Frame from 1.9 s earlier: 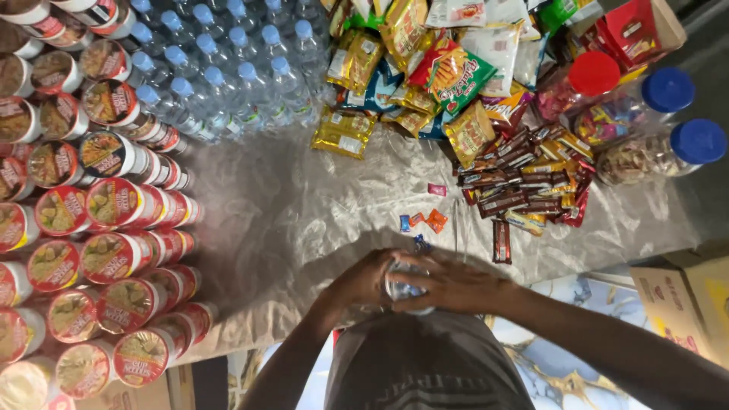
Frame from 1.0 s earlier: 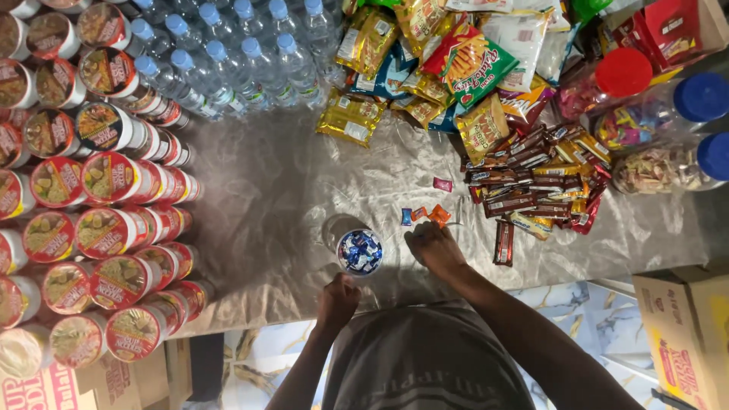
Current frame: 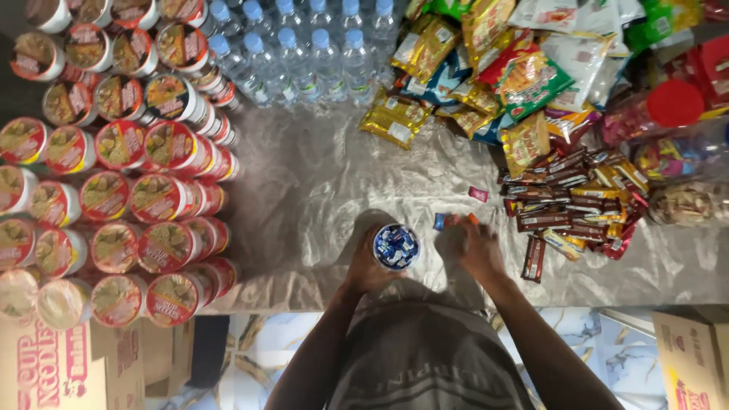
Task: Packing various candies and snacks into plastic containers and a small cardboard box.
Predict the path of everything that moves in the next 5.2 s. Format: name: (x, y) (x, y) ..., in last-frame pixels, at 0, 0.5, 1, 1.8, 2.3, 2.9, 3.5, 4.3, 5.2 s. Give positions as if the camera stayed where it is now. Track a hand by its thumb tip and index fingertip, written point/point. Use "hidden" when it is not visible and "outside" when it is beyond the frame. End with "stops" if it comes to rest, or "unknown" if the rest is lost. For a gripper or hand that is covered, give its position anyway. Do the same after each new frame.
clear jar of blue and red candies: (394, 247) (398, 259) (440, 259) (463, 228) (480, 225) (534, 244) (697, 249) (691, 258) (691, 258)
translucent white jar lid: hidden (475, 254) (473, 260) (523, 214) (544, 212) (615, 229) outside outside outside
clear jar of multicolored candies: (678, 155) (678, 155) (678, 155) (678, 155) (678, 155) (678, 155) (678, 155) (683, 158) (470, 212)
blue jar lid: outside outside outside outside outside outside outside outside (495, 209)
left hand: (406, 278)/(382, 227) (406, 289)/(386, 238) (435, 290)/(430, 226) (431, 219)/(430, 197) (452, 226)/(444, 200) (481, 218)/(491, 208) (507, 250)/(497, 233) (458, 243)/(450, 231) (489, 252)/(461, 200)
right hand: (459, 235)/(462, 221) (463, 267)/(476, 233) (460, 295)/(448, 242) (495, 229)/(499, 183) (537, 208)/(528, 174) (559, 242)/(576, 198) (684, 244)/outside (694, 155)/outside (482, 241)/(490, 194)

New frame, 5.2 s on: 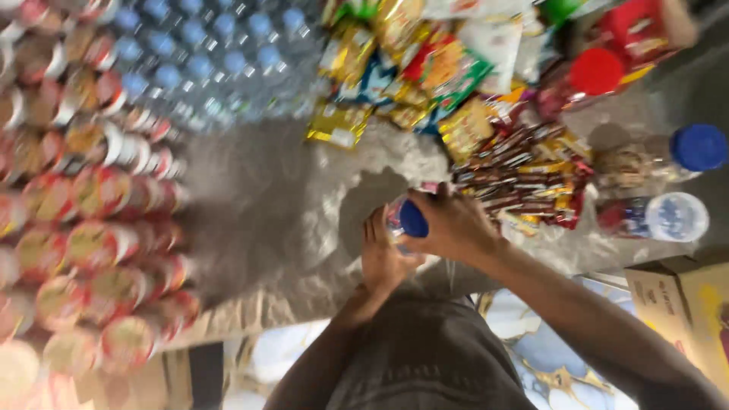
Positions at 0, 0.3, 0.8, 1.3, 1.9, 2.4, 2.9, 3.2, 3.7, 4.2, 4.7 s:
clear jar of multicolored candies: (398, 221) (355, 292) (359, 271) (355, 246) (356, 246) (356, 246) (356, 246) (356, 246) (356, 246) (354, 237) (372, 252)
blue jar lid: (413, 219) (363, 292) (366, 273) (359, 252) (426, 246) (462, 242) (462, 242) (462, 242) (462, 242) (446, 234) (396, 244)
small red-orange wrapped candy: (401, 223) (401, 223) (401, 223) (401, 223) (401, 223) (394, 238) (381, 262) (348, 259) hidden hidden hidden
orange wrapped candies: (419, 226) (419, 226) (419, 226) (419, 226) (419, 226) (419, 232) (416, 227) (415, 223) (369, 241) hidden hidden
left hand: (424, 257)/(385, 211) (368, 311)/(359, 262) (375, 301)/(360, 243) (359, 279)/(351, 225) (409, 261)/(410, 252) (407, 240)/(402, 233) (381, 271)/(384, 260) (351, 260)/(349, 242) (319, 266)/(320, 250) (371, 268)/(324, 218) (377, 289)/(350, 224)
right hand: (405, 254)/(408, 204) (378, 314)/(350, 313) (381, 305)/(347, 273) (392, 271)/(342, 276) (434, 254)/(440, 230) (417, 240)/(414, 225) (410, 237)/(415, 231) (407, 236)/(416, 231) (367, 250)/(365, 237) (441, 260)/(440, 218) (401, 278)/(369, 231)

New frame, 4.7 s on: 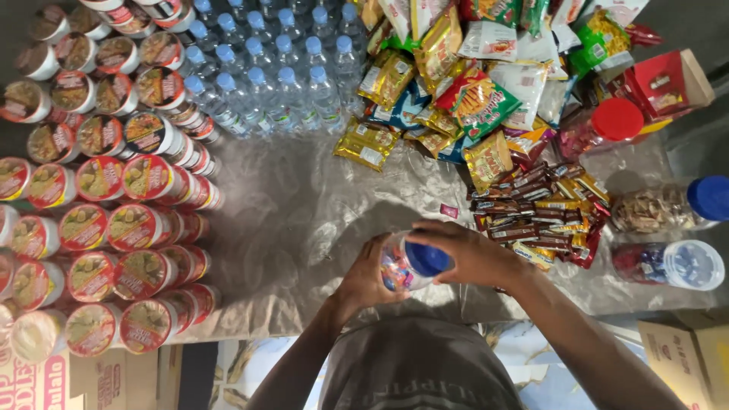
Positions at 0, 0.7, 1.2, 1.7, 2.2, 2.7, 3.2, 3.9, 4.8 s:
clear jar of multicolored candies: (402, 263) (420, 273) (463, 246) (692, 147) (638, 178) (634, 168) stops
blue jar lid: (428, 255) (448, 266) (489, 241) outside (677, 163) (681, 149) (687, 147) stops
clear jar of pink candies: (584, 134) (584, 134) (584, 134) (584, 134) (584, 134) (598, 142) (554, 204) (435, 258) (451, 247)
red jar lid: (617, 120) (617, 120) (617, 120) (617, 120) (617, 120) (625, 126) (572, 202) (448, 255) (500, 248)
left hand: (407, 296)/(387, 232) (419, 304)/(411, 241) (470, 281)/(458, 213) (506, 238)/(491, 194) (567, 224)/(550, 182) (602, 160)/(589, 110) (549, 227)/(553, 174) (434, 248)/(443, 247) (429, 229)/(445, 220)
right hand: (435, 284)/(410, 235) (453, 281)/(481, 267) (484, 266)/(502, 208) outside (665, 172)/(710, 145) (671, 148)/(717, 107) (551, 201)/(570, 179) (430, 282)/(447, 237) (488, 283)/(494, 225)

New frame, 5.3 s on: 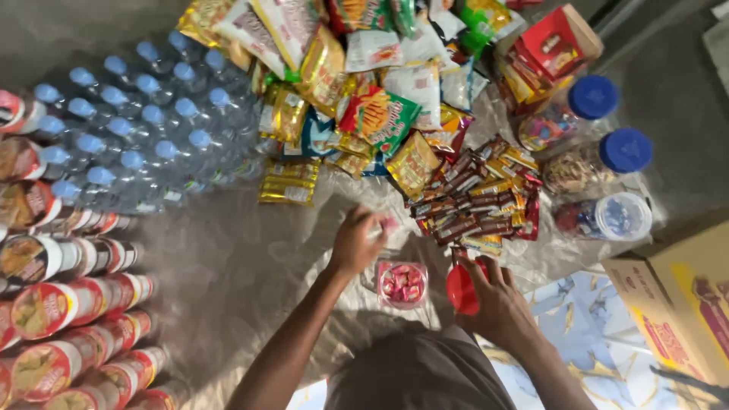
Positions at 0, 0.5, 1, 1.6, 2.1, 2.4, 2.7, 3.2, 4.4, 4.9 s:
clear jar of pink candies: (401, 284) (405, 286) (406, 289) (397, 302) (398, 314) (403, 327) (413, 325) (488, 232) (507, 99) (507, 99)
red jar lid: (462, 288) (443, 288) (425, 294) (423, 297) (423, 304) (428, 319) (439, 311) (523, 213) (530, 79) (530, 79)
small red cardboard box: (556, 48) (556, 48) (556, 48) (556, 48) (556, 48) (556, 48) (556, 48) (556, 48) (558, 30) (555, 26)
left hand: (388, 230)/(384, 220) (401, 317)/(394, 256) (417, 316)/(408, 255) (409, 322)/(386, 253) (415, 334)/(381, 272) (413, 341)/(388, 283) (422, 350)/(402, 286) (491, 279)/(461, 218) (406, 303)/(383, 283) (403, 331)/(378, 313)
right hand: (458, 318)/(458, 250) (441, 316)/(436, 255) (433, 323)/(401, 266) (436, 327)/(397, 276) (424, 308)/(415, 263) (429, 350)/(416, 286) (437, 323)/(442, 264) (514, 247)/(516, 183) (536, 65)/(548, 52) (552, 59)/(562, 40)

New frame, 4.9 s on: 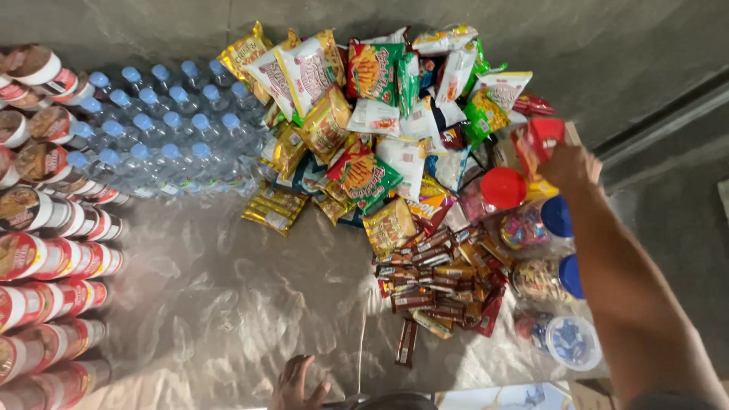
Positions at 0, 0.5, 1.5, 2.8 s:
small red cardboard box: (543, 145) (421, 232) (345, 307) (342, 308)
left hand: (324, 383)/(308, 356) (358, 311)/(360, 297) (362, 340)/(357, 285) (322, 318)/(313, 306)
right hand: (535, 173)/(549, 159) (434, 287)/(437, 285) (387, 353)/(387, 345) (368, 316)/(381, 309)

